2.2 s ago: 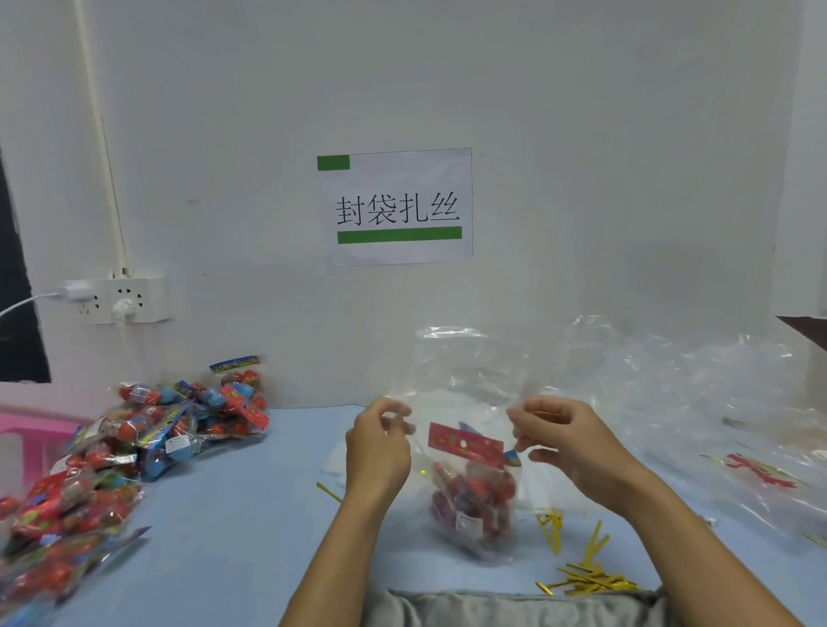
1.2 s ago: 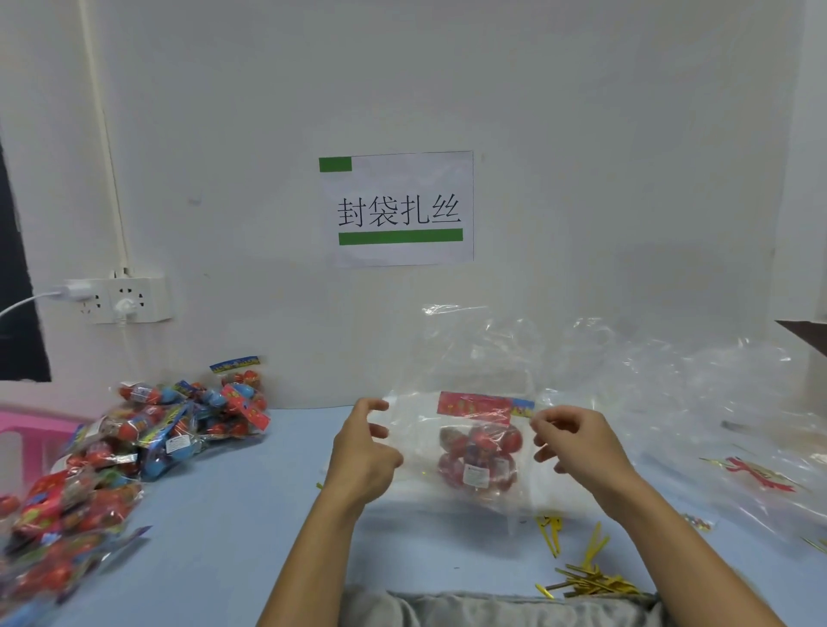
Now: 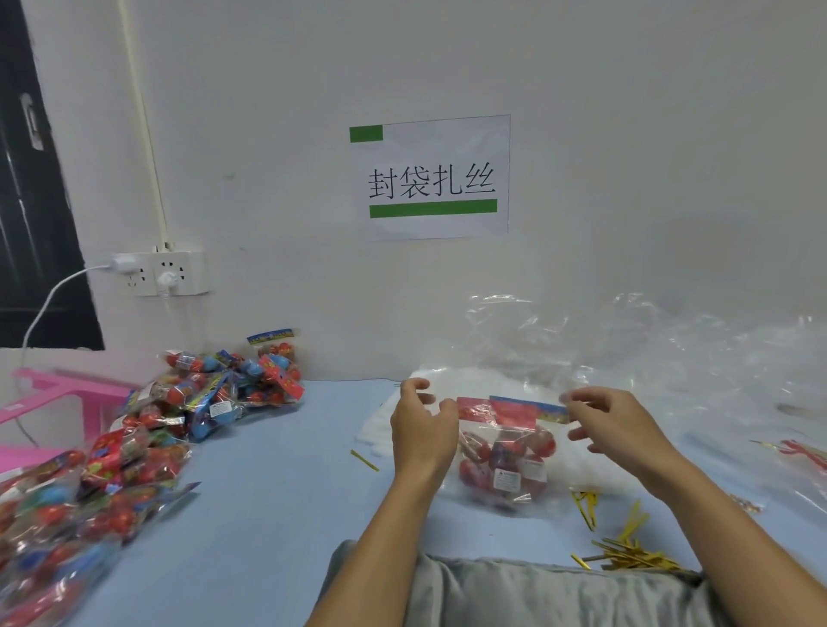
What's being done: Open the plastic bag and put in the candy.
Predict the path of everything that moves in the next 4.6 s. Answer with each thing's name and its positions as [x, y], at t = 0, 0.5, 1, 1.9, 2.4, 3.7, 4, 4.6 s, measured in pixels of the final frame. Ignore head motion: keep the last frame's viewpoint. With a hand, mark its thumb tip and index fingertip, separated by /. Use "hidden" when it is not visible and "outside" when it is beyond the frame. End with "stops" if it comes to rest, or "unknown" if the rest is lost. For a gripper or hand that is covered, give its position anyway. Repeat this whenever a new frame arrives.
clear plastic bag with candy packs: [504, 433] [499, 455] stops
candy pack with red header: [274, 381] [274, 381] [273, 378] [509, 385] [496, 375] [570, 351] [544, 362] [533, 360]
candy pack with blue header: [275, 346] [275, 346] [275, 346] [275, 346] [275, 346] [469, 314] [474, 366] [500, 378]
left hand: [442, 397]/[433, 383] [364, 396]/[366, 388] [301, 394]/[299, 381] [518, 307]/[512, 342] [331, 395]/[326, 385] [457, 311]/[459, 324] [446, 361]/[461, 367] [473, 368]/[485, 374]
right hand: [566, 400]/[556, 402] [584, 416]/[582, 387] [530, 413]/[508, 383] [482, 377]/[480, 367] [492, 382]/[486, 381] [548, 354]/[541, 344] [548, 346]/[515, 350] [519, 364]/[503, 361]

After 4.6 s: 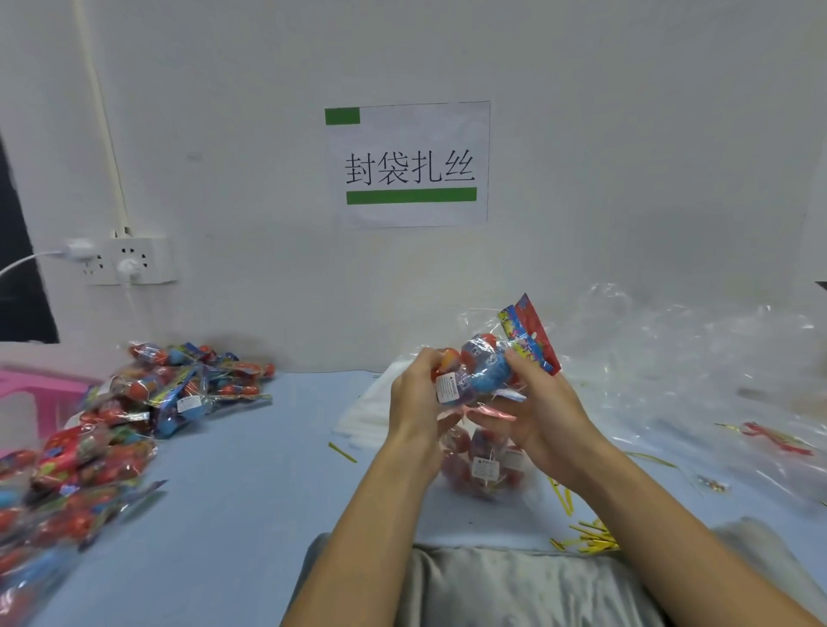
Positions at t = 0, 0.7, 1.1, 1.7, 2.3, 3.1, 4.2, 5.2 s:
clear plastic bag with candy packs: [486, 450] [486, 450] [486, 450] [486, 450] [486, 450] [487, 432] [482, 438] [468, 440]
candy pack with red header: [514, 346] [485, 370] [492, 377] [489, 383] [483, 386] [589, 332] [649, 348] [545, 353]
candy pack with blue header: [481, 366] [471, 378] [483, 387] [487, 395] [476, 402] [580, 349] [631, 353] [532, 372]
left hand: [453, 357]/[465, 362] [440, 337]/[424, 356] [471, 350]/[463, 366] [486, 360]/[455, 360] [460, 341]/[445, 369] [453, 412]/[415, 399] [461, 409]/[481, 412] [457, 355]/[458, 363]
right hand: [499, 352]/[483, 350] [488, 356]/[471, 370] [508, 362]/[492, 379] [495, 358]/[481, 379] [469, 374]/[459, 376] [577, 324]/[571, 331] [628, 332]/[658, 346] [513, 359]/[532, 351]

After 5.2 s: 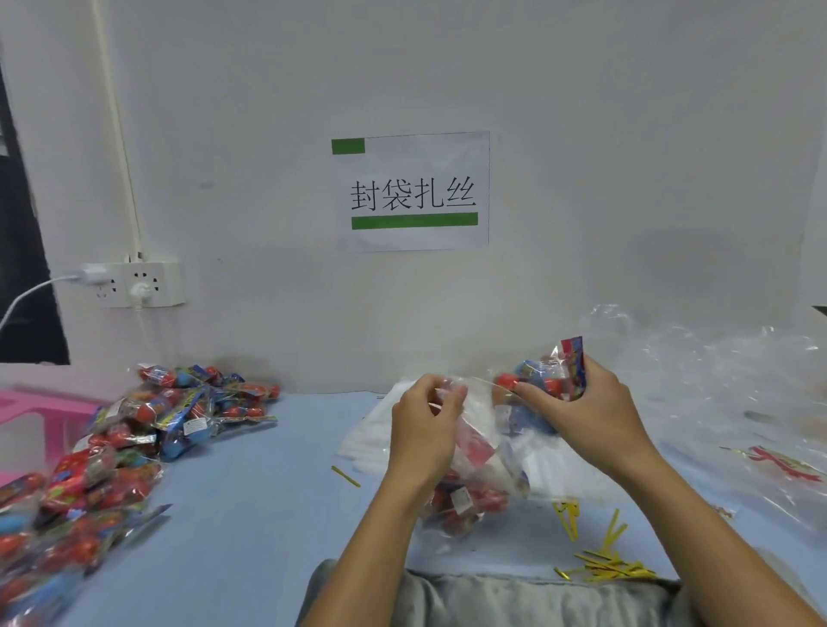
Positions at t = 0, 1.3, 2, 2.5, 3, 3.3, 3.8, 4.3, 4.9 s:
clear plastic bag with candy packs: [470, 465] [477, 488] [474, 487] [480, 484] [467, 472] [471, 464] [479, 472] [471, 476] [491, 494]
candy pack with red header: [545, 378] [547, 420] [535, 394] [538, 386] [524, 387] [504, 393] [502, 417] [504, 427] [503, 449]
candy pack with blue header: [532, 398] [543, 447] [526, 419] [525, 406] [509, 403] [496, 411] [494, 440] [493, 442] [481, 440]
left hand: [459, 379]/[460, 388] [450, 410]/[463, 371] [449, 421]/[452, 387] [465, 403]/[507, 356] [450, 363]/[452, 336] [480, 370]/[466, 345] [481, 389]/[487, 396] [493, 384]/[485, 359] [525, 400]/[541, 411]
right hand: [514, 384]/[532, 375] [521, 421]/[534, 420] [511, 394]/[524, 392] [511, 375]/[544, 360] [499, 370]/[519, 399] [490, 371]/[476, 391] [483, 400]/[484, 433] [479, 404]/[471, 422] [492, 422]/[468, 426]

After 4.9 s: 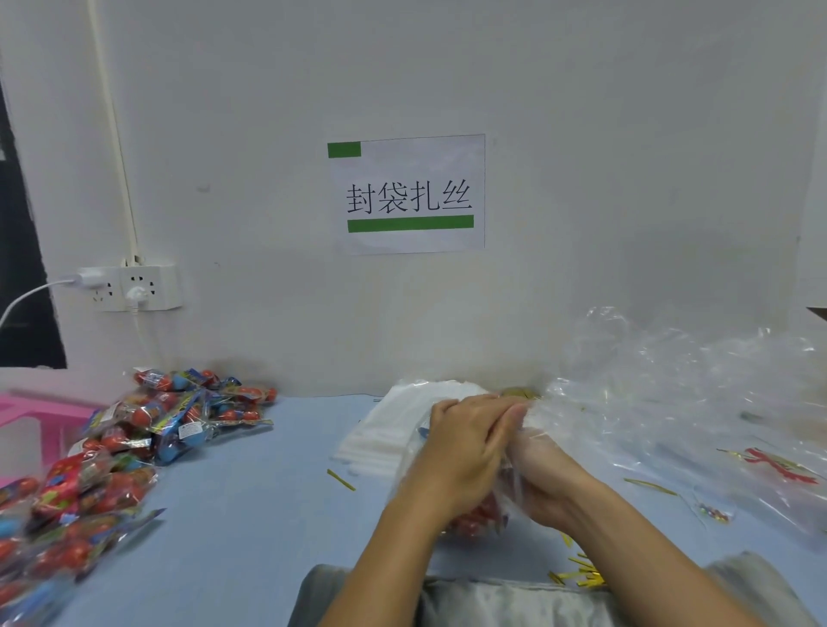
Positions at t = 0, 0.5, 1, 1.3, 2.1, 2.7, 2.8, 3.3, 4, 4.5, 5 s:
clear plastic bag with candy packs: [485, 498] [475, 476] [491, 474] [494, 474] [456, 455] [462, 433] [471, 436] [481, 448] [475, 462] [473, 463] [486, 463]
candy pack with red header: [498, 452] [475, 430] [491, 433] [497, 435] [454, 429] [457, 433] [468, 437] [475, 446] [472, 462] [473, 463] [486, 463]
candy pack with blue header: [476, 443] [467, 440] [481, 435] [485, 432] [433, 429] [429, 443] [434, 449] [443, 458] [434, 474] [435, 477] [451, 476]
left hand: [518, 402]/[534, 414] [418, 409]/[436, 445] [441, 396]/[457, 416] [478, 409]/[440, 386] [413, 397]/[408, 414] [428, 382]/[423, 403] [436, 390]/[418, 402] [464, 405]/[444, 397] [446, 392]/[415, 375] [467, 402]/[439, 390] [402, 324]/[418, 325]
right hand: [486, 425]/[462, 429] [491, 415]/[485, 445] [511, 404]/[512, 438] [502, 399]/[508, 427] [599, 376]/[578, 357] [499, 407]/[503, 404] [503, 404]/[509, 402] [520, 402]/[515, 409] [508, 405]/[501, 410] [523, 404]/[513, 413] [532, 402]/[517, 411]

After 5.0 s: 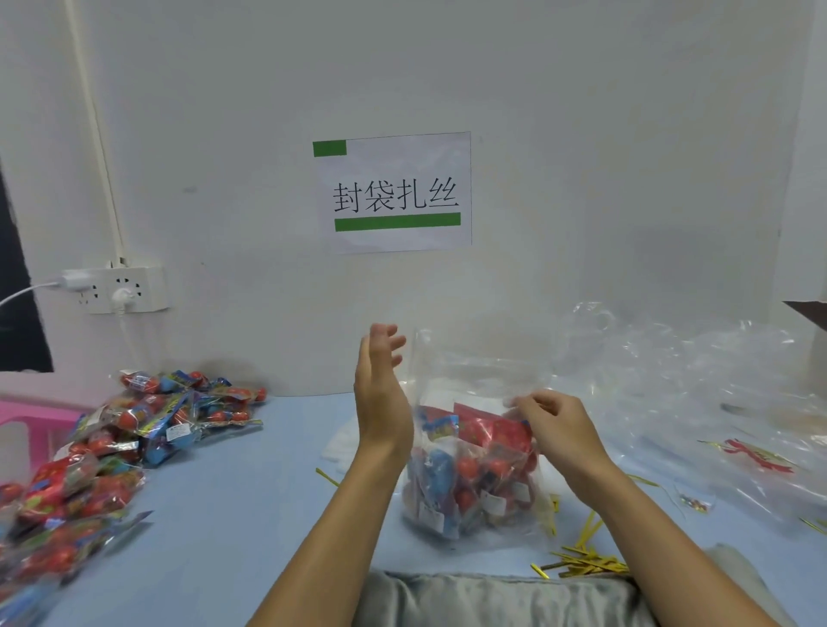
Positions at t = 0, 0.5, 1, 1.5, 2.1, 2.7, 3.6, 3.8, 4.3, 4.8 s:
clear plastic bag with candy packs: [472, 459] [474, 460] [469, 453] [457, 463] [456, 471] [477, 460] [473, 465] [473, 466] [469, 461] [477, 466]
candy pack with blue header: [437, 472] [440, 470] [431, 461] [429, 471] [428, 477] [441, 447] [431, 458] [429, 459] [432, 461] [438, 466]
left hand: [383, 324]/[402, 324] [431, 490]/[436, 436] [448, 475]/[434, 420] [394, 398]/[427, 419] [391, 410]/[417, 424] [429, 470]/[433, 436] [459, 512]/[443, 438] [455, 510]/[440, 443] [458, 513]/[430, 435] [464, 516]/[433, 433]
right hand: [516, 398]/[502, 407] [536, 405]/[518, 407] [550, 398]/[531, 390] [500, 404]/[478, 418] [435, 433]/[441, 442] [469, 397]/[475, 406] [455, 448]/[446, 441] [458, 448]/[457, 451] [484, 412]/[494, 398] [507, 425]/[520, 440]

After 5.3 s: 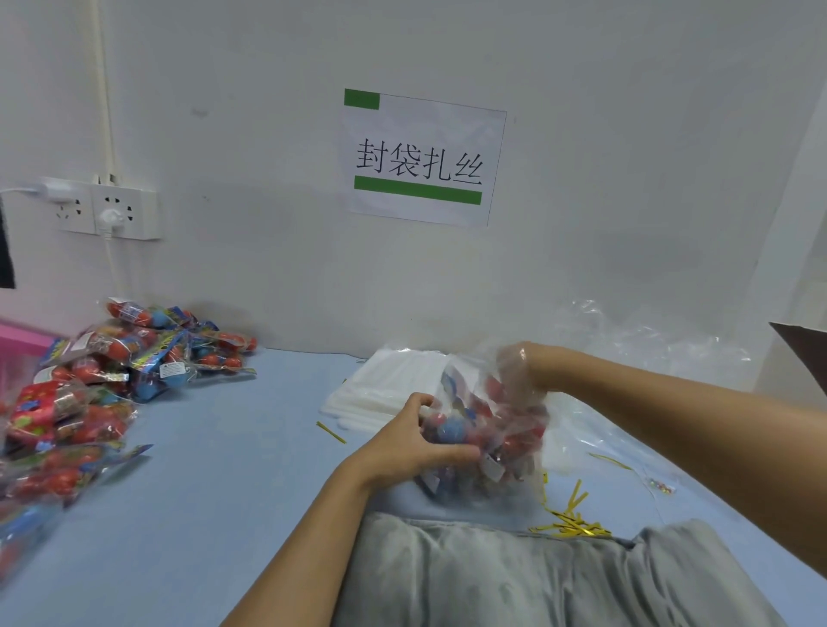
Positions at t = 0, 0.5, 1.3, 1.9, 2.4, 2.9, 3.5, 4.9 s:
clear plastic bag with candy packs: [486, 433] [459, 443] [449, 442] [449, 446] [447, 443] [447, 440] [437, 435] [436, 415]
candy pack with blue header: [451, 424] [463, 465] [454, 461] [455, 461] [454, 460] [450, 463] [438, 458] [405, 420]
left hand: [478, 453]/[447, 409] [428, 393]/[440, 412] [414, 386]/[420, 405] [406, 392]/[411, 392] [391, 386]/[403, 392] [415, 414]/[425, 417] [401, 401]/[399, 395] [384, 388]/[387, 371]
right hand: [503, 394]/[517, 400] [450, 369]/[456, 372] [463, 379]/[449, 360] [439, 366]/[451, 383] [425, 373]/[420, 362] [468, 306]/[449, 313] [467, 398]/[441, 389] [496, 400]/[481, 368]

